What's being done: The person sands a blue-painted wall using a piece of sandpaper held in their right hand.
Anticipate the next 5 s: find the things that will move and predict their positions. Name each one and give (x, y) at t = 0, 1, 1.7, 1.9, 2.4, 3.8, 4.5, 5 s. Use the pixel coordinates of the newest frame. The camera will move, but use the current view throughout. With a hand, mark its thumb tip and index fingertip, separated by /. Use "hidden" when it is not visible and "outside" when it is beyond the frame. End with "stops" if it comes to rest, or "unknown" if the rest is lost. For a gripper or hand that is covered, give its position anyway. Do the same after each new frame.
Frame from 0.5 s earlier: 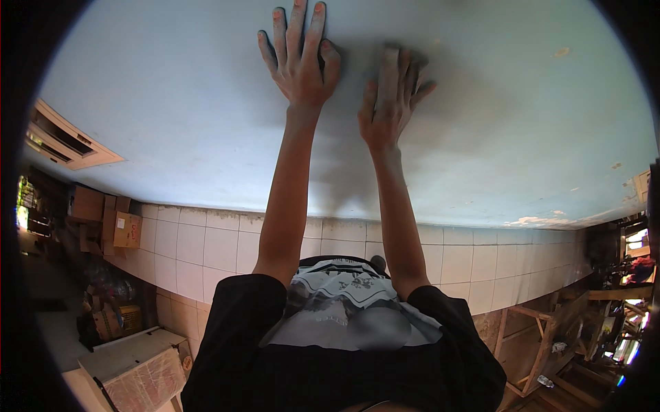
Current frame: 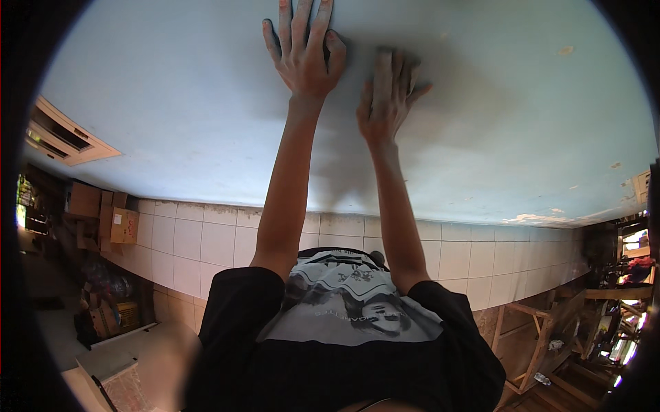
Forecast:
folded piece of sandpaper: (389, 74) (391, 86) (410, 37) (396, 84) (398, 75) (397, 61) (404, 42) (405, 66)
left hand: (324, 31)/outside (324, 33)/outside (320, 31)/outside (328, 30)/outside (329, 27)/outside (331, 31)/outside (328, 8)/outside (333, 11)/outside
right hand: (362, 78)/(379, 49) (369, 85)/(384, 58) (379, 51)/(399, 20) (372, 86)/(388, 60) (373, 77)/(391, 48) (373, 65)/(389, 35) (375, 56)/(394, 26) (376, 76)/(399, 48)

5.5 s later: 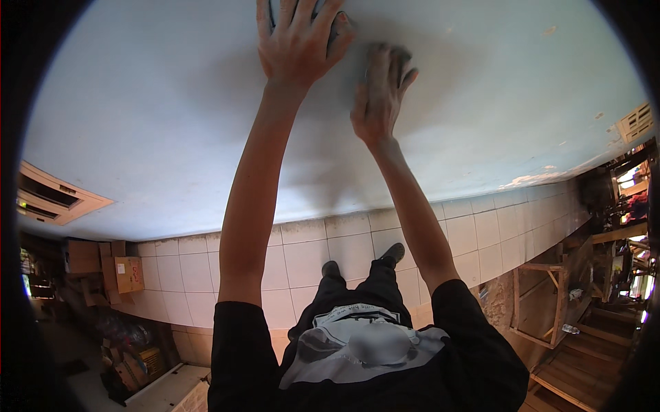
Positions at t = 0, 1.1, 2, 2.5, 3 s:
folded piece of sandpaper: (384, 66) (419, 62) (423, 68) (429, 66) (420, 70)
left hand: (330, 11)/outside (322, 18)/outside (324, 19)/outside (329, 21)/outside (328, 26)/outside
right hand: (354, 84)/(371, 51) (379, 73)/(401, 44) (406, 88)/(427, 52) (392, 76)/(408, 45) (392, 77)/(417, 48)

